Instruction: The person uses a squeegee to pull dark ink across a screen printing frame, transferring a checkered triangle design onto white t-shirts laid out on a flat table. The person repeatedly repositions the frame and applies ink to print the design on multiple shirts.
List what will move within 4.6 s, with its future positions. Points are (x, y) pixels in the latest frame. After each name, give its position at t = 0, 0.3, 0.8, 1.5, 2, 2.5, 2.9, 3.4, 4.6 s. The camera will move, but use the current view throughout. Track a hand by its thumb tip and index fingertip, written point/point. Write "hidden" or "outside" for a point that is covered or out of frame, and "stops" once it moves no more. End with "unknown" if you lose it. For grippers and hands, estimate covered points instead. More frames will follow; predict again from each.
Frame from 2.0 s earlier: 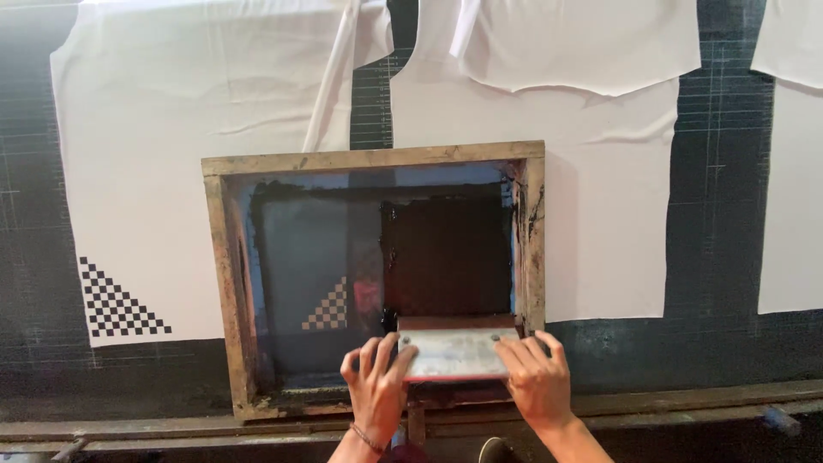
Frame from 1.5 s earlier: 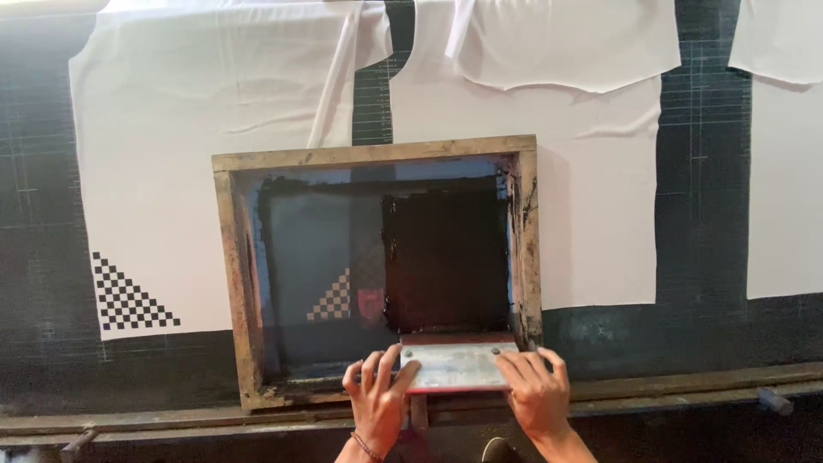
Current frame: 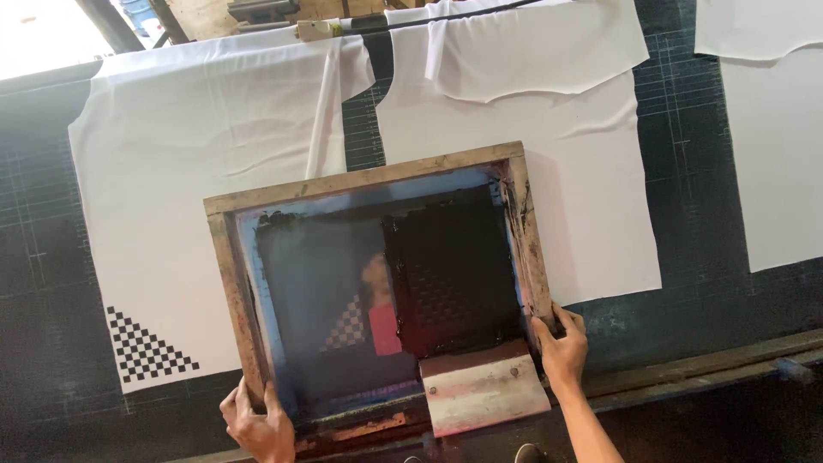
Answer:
wooden screen printing frame: (386, 301) (385, 300) (436, 273) (627, 198) (703, 182) (742, 196) (752, 207) (739, 211) (736, 213)
metal-handled squeegee: (484, 390) (483, 389) (555, 371) (753, 293) (822, 276) outside outside outside outside
left hand: (269, 384)/(244, 378) (267, 383)/(242, 378) (315, 372)/(291, 364) (511, 284)/(486, 276) (579, 266)/(553, 260) (631, 280)/(602, 276) (643, 297)/(616, 289) (632, 302)/(606, 292) (634, 301)/(608, 292)
right hand: (536, 320)/(552, 303) (537, 319)/(551, 301) (609, 294)/(625, 274) (796, 225)/(805, 210) outside outside outside outside outside

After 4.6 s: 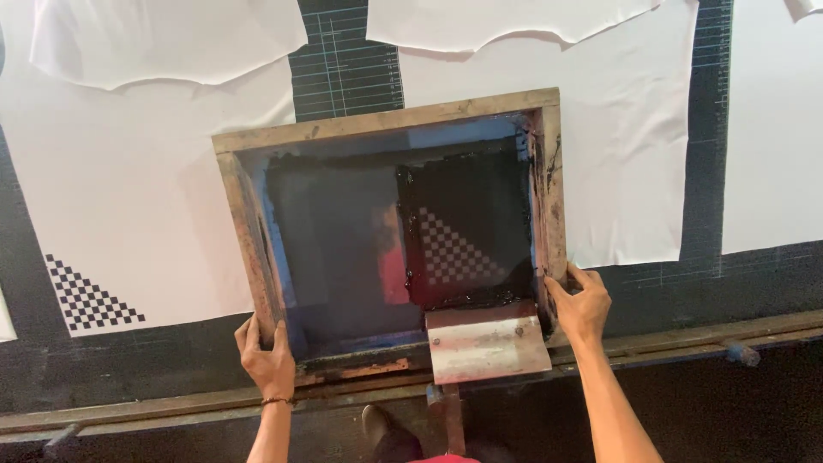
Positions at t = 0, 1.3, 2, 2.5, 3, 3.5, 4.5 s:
metal-handled squeegee: (489, 346) (489, 340) (492, 325) (482, 261) (478, 250) (483, 311) (483, 308)
left hand: (280, 324)/(259, 312) (429, 359)/(451, 340) (425, 338)/(455, 325) (427, 274)/(439, 271) (419, 269)/(436, 257) (424, 321)/(445, 320) (420, 335)/(443, 308)
right hand: (546, 280)/(565, 263) (540, 343)/(521, 329) (538, 325)/(524, 316) (528, 254)/(524, 254) (526, 248)/(517, 250) (535, 299)/(520, 299) (538, 300)/(519, 295)

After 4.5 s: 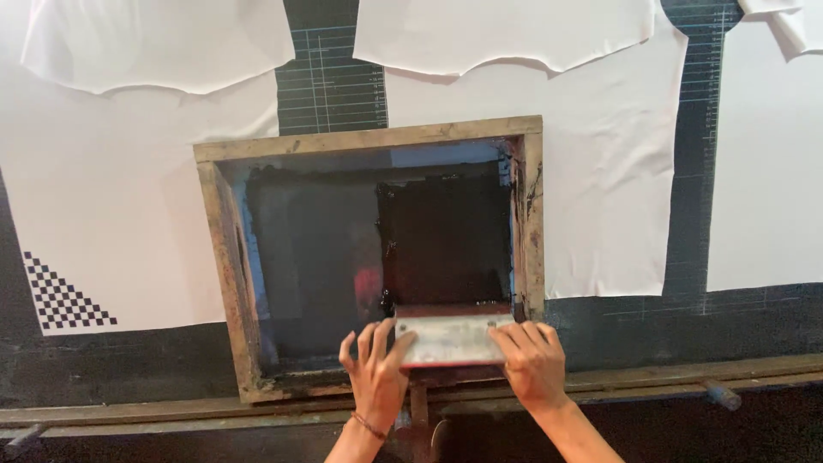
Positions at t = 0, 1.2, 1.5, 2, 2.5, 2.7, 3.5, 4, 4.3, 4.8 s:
wooden screen printing frame: (381, 260) (381, 260) (381, 260) (381, 260) (381, 260) (381, 260) (373, 273) (367, 275) (370, 277) (374, 286)
metal-handled squeegee: (453, 340) (455, 303) (455, 339) (456, 355) (455, 366) (455, 366) (453, 372) (453, 376) (457, 379) (464, 386)
left hand: (386, 364)/(411, 337) (387, 330)/(414, 302) (386, 362)/(414, 338) (395, 373)/(414, 354) (430, 405)/(415, 372) (380, 377)/(371, 351) (251, 353)/(229, 347) (244, 360)/(220, 354) (243, 365)/(219, 356) (241, 378)/(217, 367)
right hand: (510, 335)/(491, 328) (505, 300)/(494, 293) (510, 336)/(492, 331) (509, 351)/(494, 345) (476, 403)/(492, 360) (486, 382)/(504, 352) (520, 320)/(541, 306) (520, 320)/(539, 307) (523, 322)/(542, 306) (527, 332)/(547, 310)

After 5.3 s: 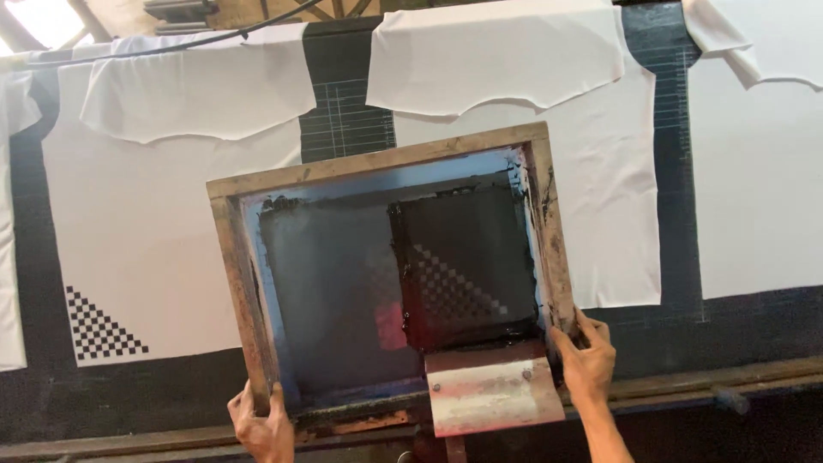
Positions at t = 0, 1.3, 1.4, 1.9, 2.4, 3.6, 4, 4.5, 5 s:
wooden screen printing frame: (401, 288) (347, 343) (330, 354) (301, 335) (312, 311) (262, 303) (256, 301) (249, 303) (248, 301)
metal-handled squeegee: (494, 391) outside outside outside (393, 430) (335, 415) (325, 415) (318, 414) (316, 414)
left hand: (275, 385)/(256, 379) (188, 439)/(169, 422) (165, 448)/(149, 431) (144, 439)/(127, 424) (167, 415)/(150, 400) (138, 395)/(124, 384) (132, 393)/(119, 380) (135, 388)/(116, 373) (137, 374)/(122, 364)
right hand: (554, 329)/(574, 307) (504, 407)/(531, 389) (490, 416)/(517, 397) (467, 395)/(496, 372) (473, 360)/(500, 337) (413, 361)/(439, 340) (406, 361)/(430, 341) (391, 358)/(418, 342) (388, 334)/(413, 315)

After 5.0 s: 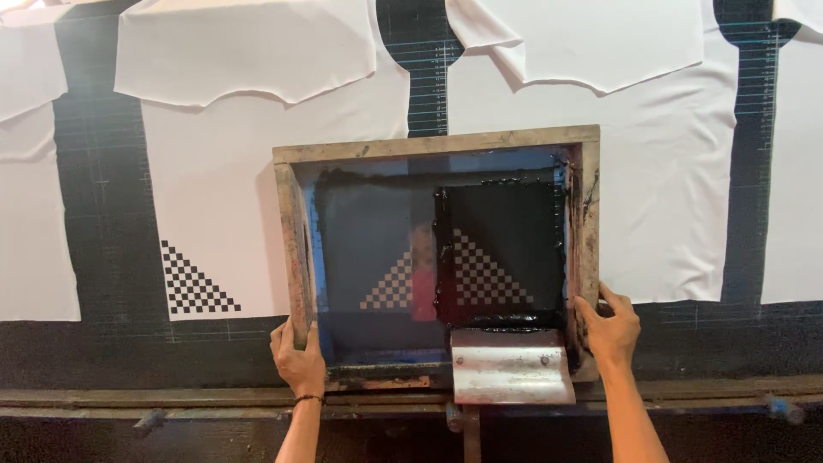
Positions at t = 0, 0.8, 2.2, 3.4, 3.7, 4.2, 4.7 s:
metal-handled squeegee: (511, 369) (511, 369) (512, 366) (513, 345) (511, 339) (517, 346) (535, 364)
left hand: (312, 326)/(293, 317) (313, 327)/(297, 318) (316, 326)/(292, 313) (463, 354)/(473, 337) (461, 354)/(468, 332) (473, 359)/(477, 344) (495, 394)/(500, 387)
right hand: (579, 298)/(598, 282) (581, 300)/(601, 285) (583, 300)/(600, 286) (546, 352)/(554, 337) (542, 342)/(557, 337) (551, 346)/(564, 333) (549, 380)/(521, 375)

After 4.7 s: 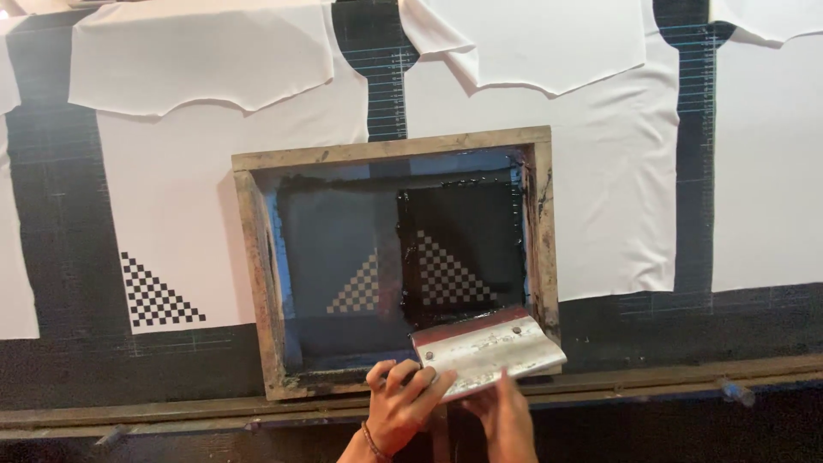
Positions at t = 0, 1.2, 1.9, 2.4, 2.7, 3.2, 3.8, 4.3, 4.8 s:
metal-handled squeegee: (487, 354) (472, 358) (473, 351) (465, 306) (458, 224) (459, 249) (452, 228) (455, 311) (460, 255)
left hand: (445, 383)/(450, 376) (409, 365)/(437, 363) (409, 356)/(435, 352) (406, 309)/(430, 297) (407, 234)/(413, 226) (403, 257)/(414, 252) (397, 259)/(408, 244) (399, 340)/(417, 328) (402, 270)/(414, 262)
right hand: (503, 368)/(480, 366) (519, 358)/(506, 350) (514, 350)/(505, 340) (510, 303)/(504, 300) (491, 226)/(501, 223) (493, 250)/(499, 252) (480, 222)/(497, 221) (493, 298)/(485, 295) (500, 254)/(506, 254)

